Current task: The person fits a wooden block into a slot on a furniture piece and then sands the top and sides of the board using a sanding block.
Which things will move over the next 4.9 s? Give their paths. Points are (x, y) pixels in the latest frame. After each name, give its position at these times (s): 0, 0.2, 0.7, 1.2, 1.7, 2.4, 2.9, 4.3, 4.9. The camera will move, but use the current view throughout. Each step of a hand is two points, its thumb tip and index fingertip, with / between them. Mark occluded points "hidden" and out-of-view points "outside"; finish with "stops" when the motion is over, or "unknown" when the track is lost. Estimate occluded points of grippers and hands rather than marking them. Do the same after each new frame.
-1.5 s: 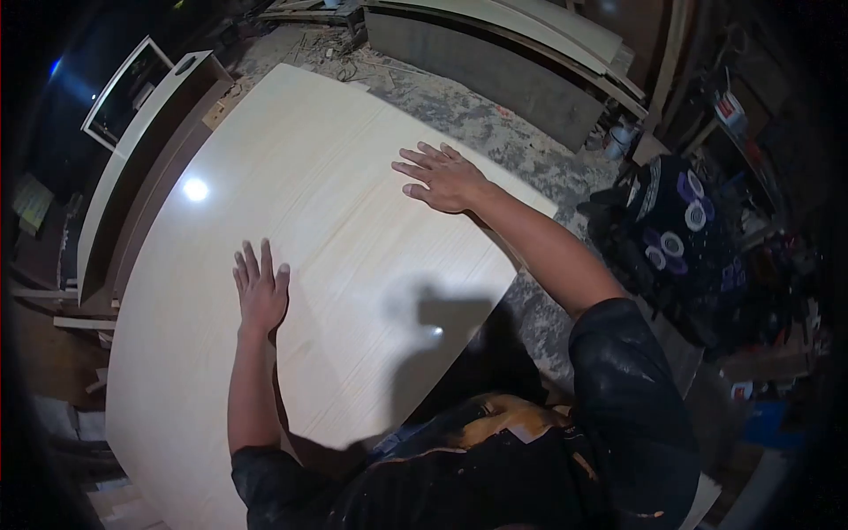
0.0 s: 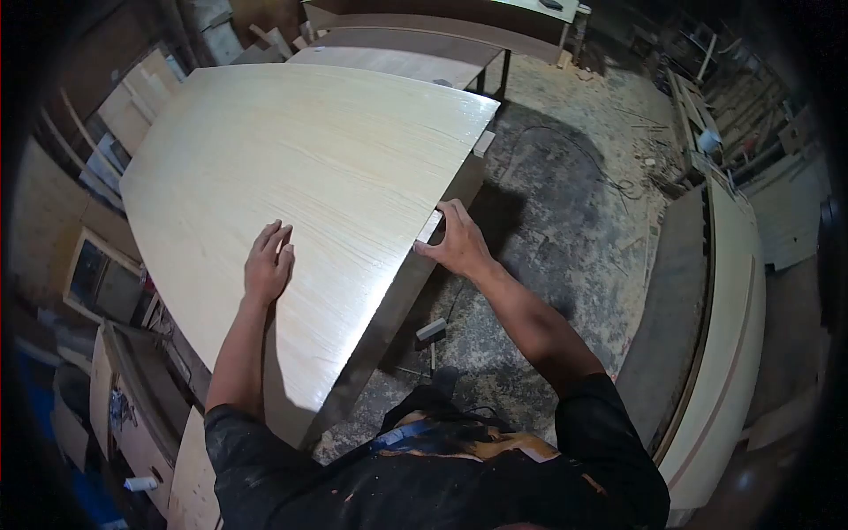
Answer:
long pale wooden plank: (431, 227) (458, 235) (468, 251) (460, 256) (458, 247) (561, 232) (692, 271) (791, 362) (740, 390)
left hand: (287, 247)/(286, 228) (344, 281)/(340, 258) (363, 339)/(344, 304) (363, 338)/(345, 303) (360, 339)/(344, 303) (470, 217)/(477, 216) (597, 253)/(586, 243) (687, 322)/(681, 312) (747, 409)/(737, 415)
right hand: (417, 244)/(437, 205) (419, 248)/(435, 211) (419, 243)/(434, 210) (419, 243)/(434, 210) (416, 236)/(434, 203) (728, 336)/(730, 344) (717, 283)/(715, 277) (752, 391)/(757, 367) (727, 500)/(737, 492)

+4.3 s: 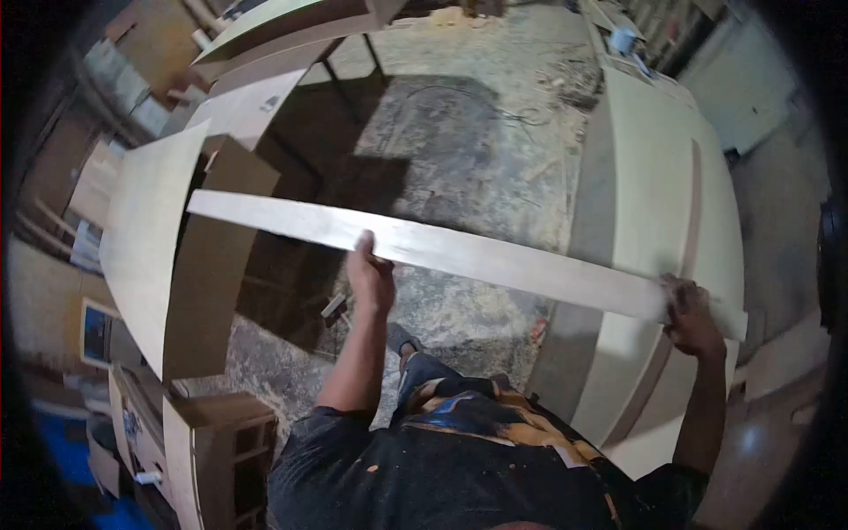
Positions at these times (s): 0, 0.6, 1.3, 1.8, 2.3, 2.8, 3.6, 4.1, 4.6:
long pale wooden plank: (457, 252) (626, 316) (683, 317) (677, 216) stops
long pale wooden plank: (212, 160) (212, 160) (212, 160) (212, 160) (212, 160) (212, 160) (224, 163) (268, 114) (337, 126)
left hand: (359, 235)/(370, 225) (674, 359)/(665, 368) (534, 318)/(533, 320) (327, 289)/(337, 289) (146, 261)/(144, 257) (198, 181)/(190, 174) (188, 191)/(183, 179) (186, 187)/(183, 181) (220, 118)/(227, 117)
right hand: (672, 328)/(666, 283) (705, 484)/(724, 470) (627, 425)/(653, 429) (421, 198)/(421, 182) (271, 198)/(268, 192) (254, 148)/(253, 138) (212, 172)/(217, 149) (259, 118)/(268, 95) (524, 135)/(549, 114)

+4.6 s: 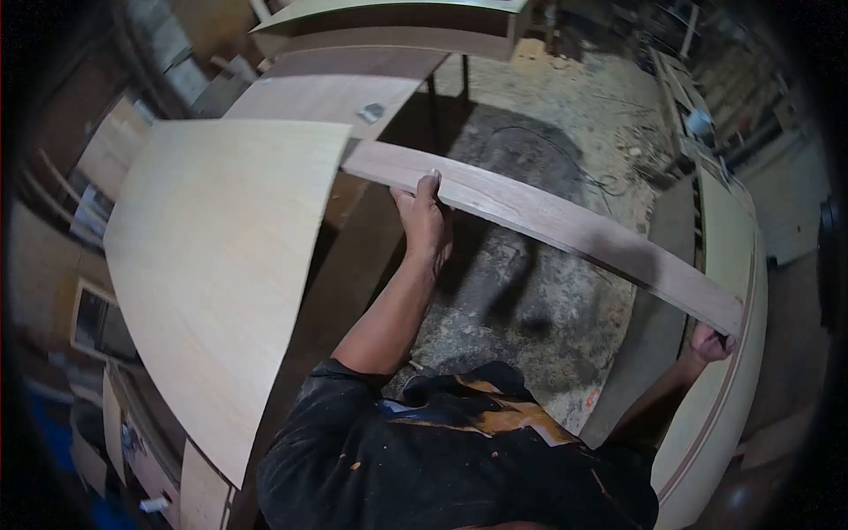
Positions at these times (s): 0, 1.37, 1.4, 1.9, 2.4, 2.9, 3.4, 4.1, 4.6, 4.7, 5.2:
long pale wooden plank: (543, 219) (733, 334) (733, 334) hidden hidden hidden hidden hidden hidden hidden hidden
dark gray sanding block: outside outside outside outside outside outside (542, 207) (369, 493) (257, 382) (267, 306) (193, 263)
left hand: (432, 170)/(425, 163) (657, 325)/(655, 320) (647, 314)/(644, 309) (500, 155)/(493, 154) (449, 256)/(447, 258) (456, 162)/(455, 167) (545, 200)/(529, 209) (545, 409)/(534, 411) (420, 474)/(421, 467) (392, 477)/(392, 472) (255, 519)/(257, 512)
right hand: (729, 329)/(738, 306) (656, 457)/(656, 453) (655, 456)/(656, 451) (608, 109)/(606, 108) outside outside (557, 189)/(530, 205) (402, 472)/(349, 491) (285, 390)/(256, 374) (296, 318)/(269, 296) (215, 266)/(200, 240)

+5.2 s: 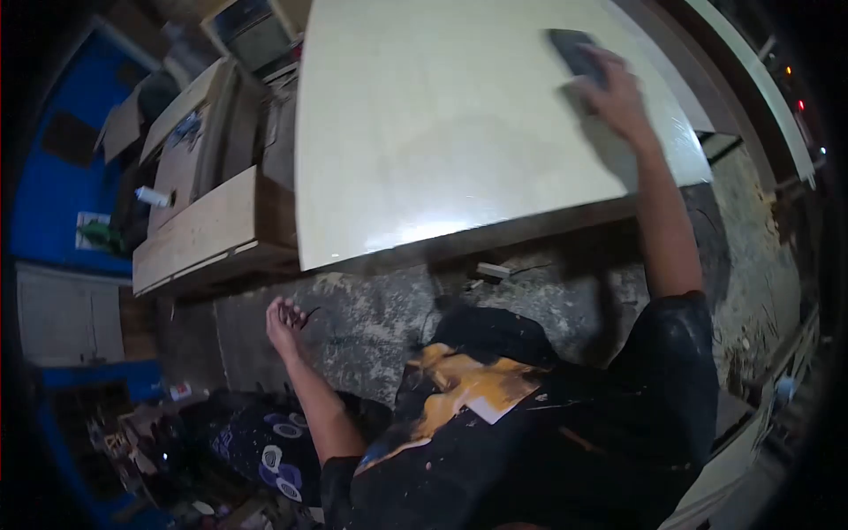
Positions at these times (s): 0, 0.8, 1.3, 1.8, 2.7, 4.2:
dark gray sanding block: (578, 56) (488, 127) (402, 138) (395, 158) outside (523, 36)
left hand: (272, 305)/(280, 298) (281, 209)/(304, 211) (281, 91)/(291, 90) (350, 35)/(365, 20) (379, 12)/(397, 1) outside
right hand: (578, 80)/(583, 47) (480, 154)/(500, 117) (382, 165)/(403, 136) (353, 160)/(383, 139) outside (490, 18)/(519, 18)

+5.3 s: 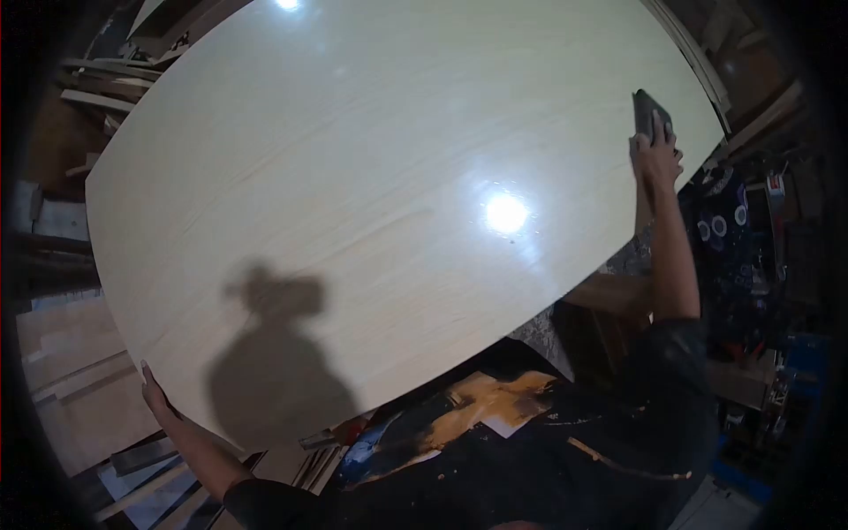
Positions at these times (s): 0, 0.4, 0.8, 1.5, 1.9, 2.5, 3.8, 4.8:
dark gray sanding block: (652, 119) (256, 238) outside (216, 51) (191, 233) (307, 23) (160, 73) (102, 237)
left hand: (142, 362)/(152, 373) (142, 360)/(140, 362) (136, 365)/(145, 368) (138, 368)/(147, 364) (139, 365)/(144, 352) (182, 414)/(184, 409) (142, 334)/(141, 313) (136, 334)/(138, 317)
right hand: (639, 135)/(656, 112) (293, 282)/(253, 238) outside (226, 74)/(213, 45) (213, 269)/(190, 230) (293, 47)/(309, 15) (157, 88)/(157, 64) (112, 252)/(98, 229)

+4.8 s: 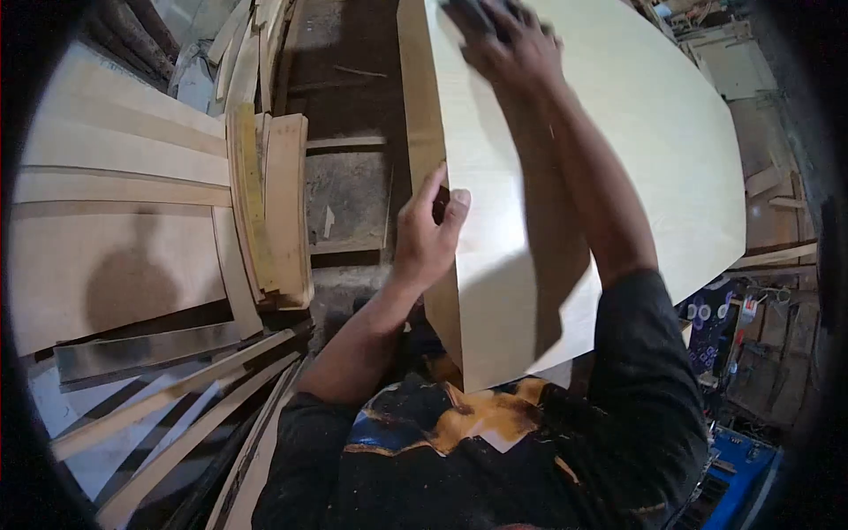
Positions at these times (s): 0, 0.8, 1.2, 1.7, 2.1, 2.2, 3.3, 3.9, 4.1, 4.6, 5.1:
dark gray sanding block: (480, 19) (592, 296) (536, 216) outside outside outside (464, 34) outside (467, 18) (478, 110) outside
left hand: (463, 192)/(448, 167) (413, 269)/(424, 247) (344, 255)/(352, 248) (462, 246)/(446, 157) (463, 248)/(459, 164) (464, 250)/(460, 165) (450, 237)/(456, 161) (469, 255)/(477, 182) (478, 254)/(471, 175) (481, 243)/(462, 158) (483, 248)/(467, 169)
right hand: (474, 50)/(482, 4) (620, 327)/(629, 291) (507, 235)/(549, 198) outside outside outside (441, 32)/outside outside (444, 14)/outside (467, 132)/(478, 81) outside

